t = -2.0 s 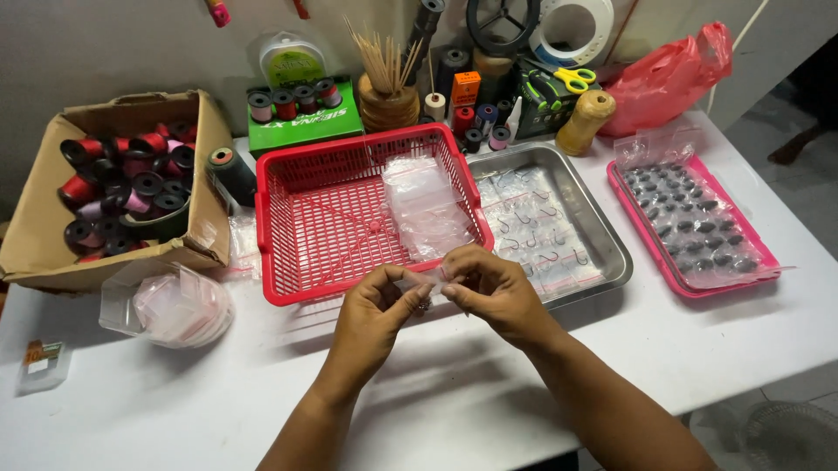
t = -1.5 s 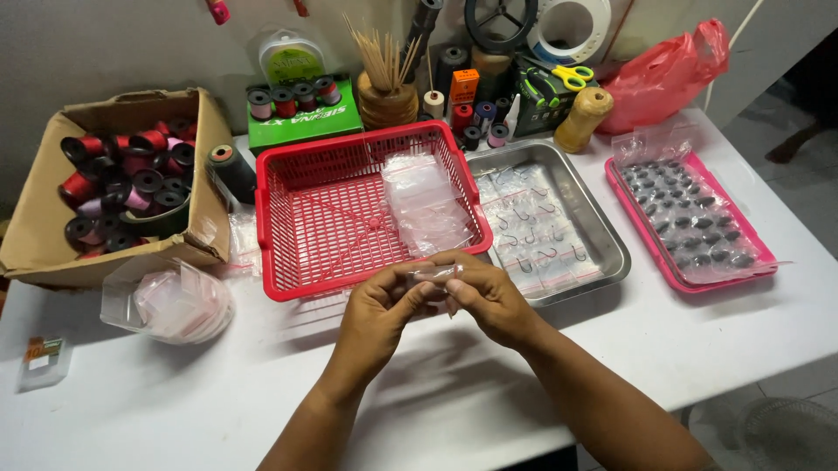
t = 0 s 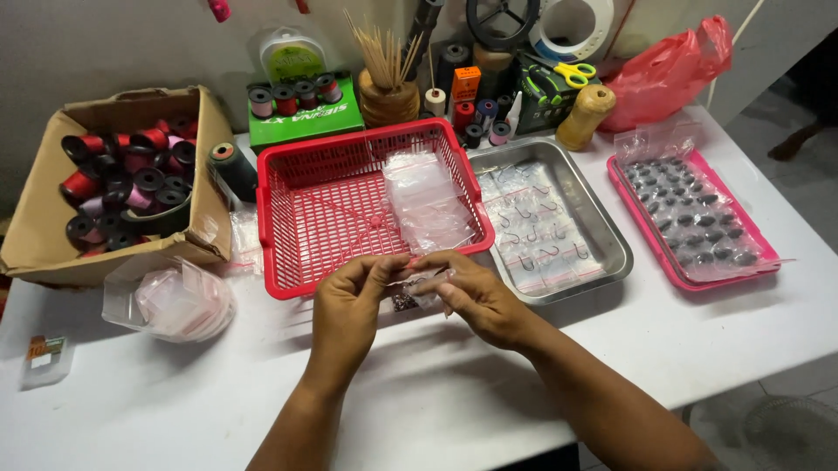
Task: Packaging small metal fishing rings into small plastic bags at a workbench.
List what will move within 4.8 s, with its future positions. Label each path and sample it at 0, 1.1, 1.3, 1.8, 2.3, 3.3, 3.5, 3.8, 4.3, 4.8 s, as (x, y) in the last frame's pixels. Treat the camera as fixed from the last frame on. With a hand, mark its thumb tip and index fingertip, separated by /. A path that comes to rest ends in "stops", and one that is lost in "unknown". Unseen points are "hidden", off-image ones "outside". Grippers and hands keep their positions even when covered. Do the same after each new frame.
small clear zip bag: (424, 280) (422, 268) (419, 267) (442, 269) (425, 291) (370, 280) (371, 279) stops
left hand: (391, 257)/(406, 258) (402, 264)/(406, 273) (399, 262)/(404, 274) (463, 305)/(453, 267) (439, 301)/(425, 260) (396, 287)/(371, 252) stops
right hand: (440, 282)/(418, 303) (440, 282)/(429, 276) (443, 277)/(434, 273) (446, 267)/(436, 287) (446, 275)/(414, 282) (409, 296)/(417, 292) (412, 296)/(420, 295) (413, 297)/(419, 291) (405, 291)/(404, 283) (419, 284)/(409, 281)

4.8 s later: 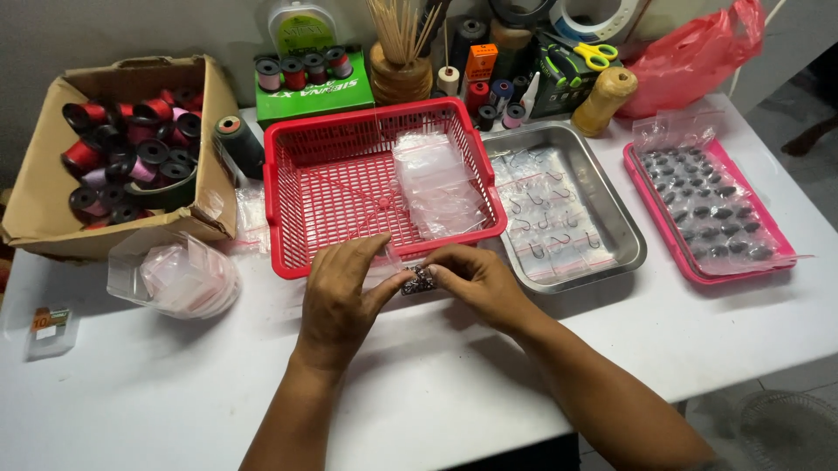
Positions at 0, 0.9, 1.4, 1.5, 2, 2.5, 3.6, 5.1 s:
small clear zip bag: (389, 263) (429, 291) (438, 286) (438, 285) (432, 275) (424, 278) (432, 263) (429, 277)
small dark metal fishing hook: (427, 268) (442, 259) (444, 259) (443, 262) (436, 278) hidden hidden hidden
left hand: (410, 273)/(387, 235) (458, 301)/(450, 271) (454, 295)/(445, 268) (455, 296)/(444, 266) (441, 288)/(428, 250) (441, 290)/(431, 255) (430, 269)/(434, 269) (435, 282)/(433, 273)
right hand: (429, 270)/(419, 266) (452, 256)/(443, 252) (444, 259)/(441, 256) (454, 252)/(452, 250) (447, 269)/(444, 266) (431, 282)/(429, 283) (451, 265)/(447, 248) (441, 276)/(439, 268)

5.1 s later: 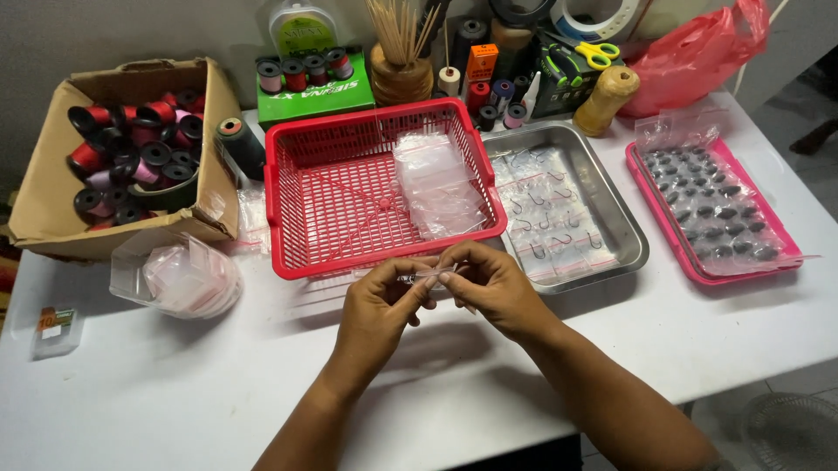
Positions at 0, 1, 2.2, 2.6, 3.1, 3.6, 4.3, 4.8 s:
small clear zip bag: (428, 276) (433, 277) (428, 280) (432, 280) (434, 280) (437, 277) (436, 287) (440, 301)
left hand: (434, 281)/(432, 273) (430, 277)/(429, 274) (429, 279)/(426, 281) (428, 280)/(425, 283) (423, 277)/(420, 282) (423, 278)/(421, 281) (427, 285)/(425, 291) (436, 296)/(430, 295)
right hand: (441, 276)/(439, 268) (444, 274)/(446, 269) (440, 277)/(437, 275) (444, 275)/(438, 274) (449, 271)/(441, 269) (452, 269)/(444, 265) (446, 286)/(440, 285) (445, 297)/(441, 294)

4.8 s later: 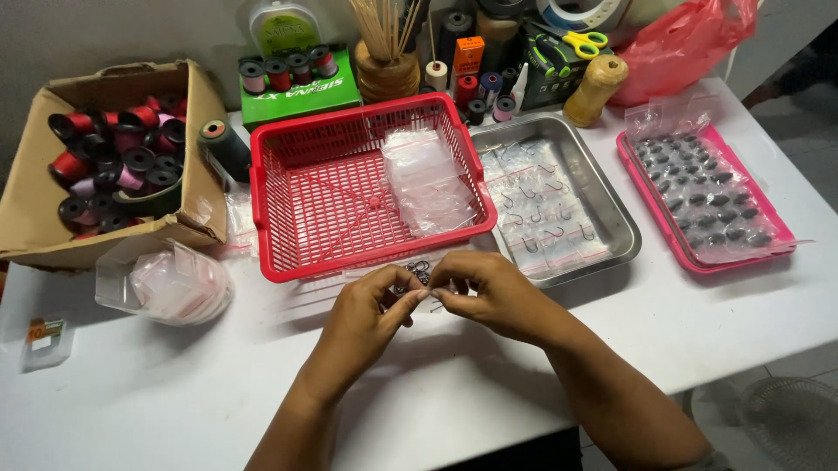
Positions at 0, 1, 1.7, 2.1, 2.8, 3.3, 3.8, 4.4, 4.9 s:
small clear zip bag: (431, 300) (490, 314) (591, 185) (555, 141) (548, 152) (544, 154) hidden hidden hidden
small dark metal fishing hook: (436, 309) (494, 313) hidden hidden hidden hidden hidden hidden hidden
left hand: (426, 295)/(421, 293) (397, 326)/(405, 321) (395, 345)/(403, 348) (388, 342)/(398, 347) (395, 345)/(402, 350) (396, 349)/(404, 352) (357, 341)/(369, 332) (141, 263)/(137, 271) (167, 269)/(182, 269)
right hand: (435, 295)/(431, 292) (516, 312)/(510, 309) (613, 187)/(612, 184) (563, 139)/(570, 153) (561, 167)/(562, 171) (558, 171)/(555, 170) (553, 152)/(553, 149) (471, 239)/(481, 236) (380, 365)/(407, 358)

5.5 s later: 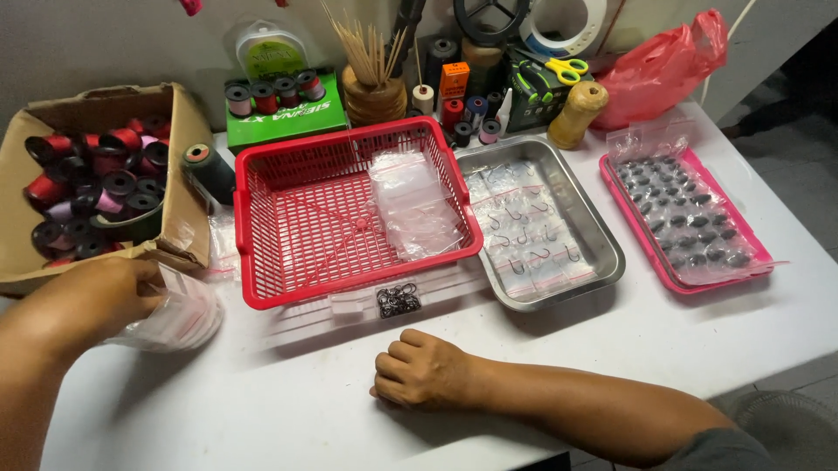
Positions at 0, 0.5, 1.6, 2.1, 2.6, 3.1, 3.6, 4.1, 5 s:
small clear zip bag: hidden hidden hidden hidden hidden (133, 279) (111, 285) (374, 273) (406, 298)
left hand: (155, 303)/(155, 299) (168, 317)/(160, 322) (141, 294)/(136, 303) (138, 295)/(146, 296) (141, 294)/(148, 293) (128, 273)/(117, 280) (91, 268)/(91, 267) (346, 268)/(346, 262) (410, 325)/(373, 268)
right hand: (366, 388)/(394, 379) (364, 389)/(396, 380) (375, 390)/(406, 384) (376, 387)/(406, 382) (416, 292)/(433, 305) (413, 298)/(419, 296) (421, 289)/(425, 291) (407, 294)/(399, 263) (426, 273)/(438, 303)

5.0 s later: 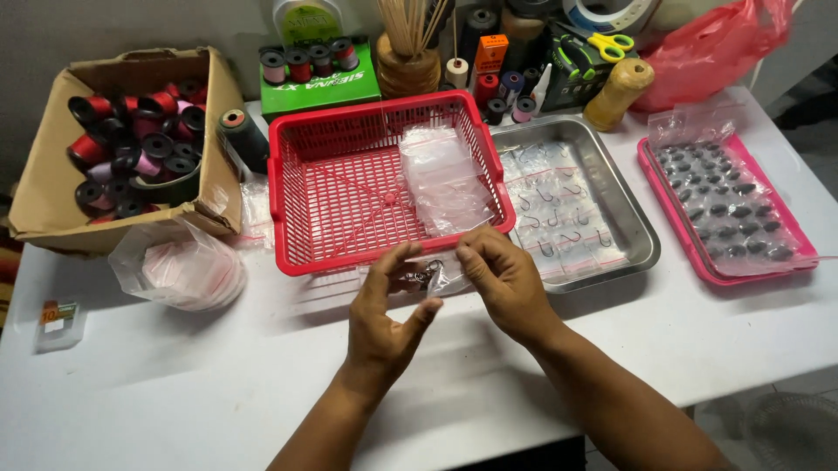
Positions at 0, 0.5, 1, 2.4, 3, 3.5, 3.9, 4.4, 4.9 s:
small clear zip bag: (439, 273) (432, 274) (431, 277) (426, 275) (426, 269) (384, 264) stops
left hand: (443, 299)/(406, 242) (438, 284)/(431, 267) (429, 282)/(418, 256) (396, 264)/(400, 273) (438, 295)/(418, 247) (402, 276)/(377, 241) (403, 274)/(381, 239) (407, 274)/(384, 241) (399, 272)/(381, 241)
right hand: (459, 249)/(469, 280) (471, 252)/(463, 240) (443, 280)/(431, 290) (445, 287)/(409, 285) (436, 275)/(428, 282) (442, 267)/(437, 254) (428, 278)/(440, 281) (419, 275)/(429, 272) (422, 272)/(420, 267)

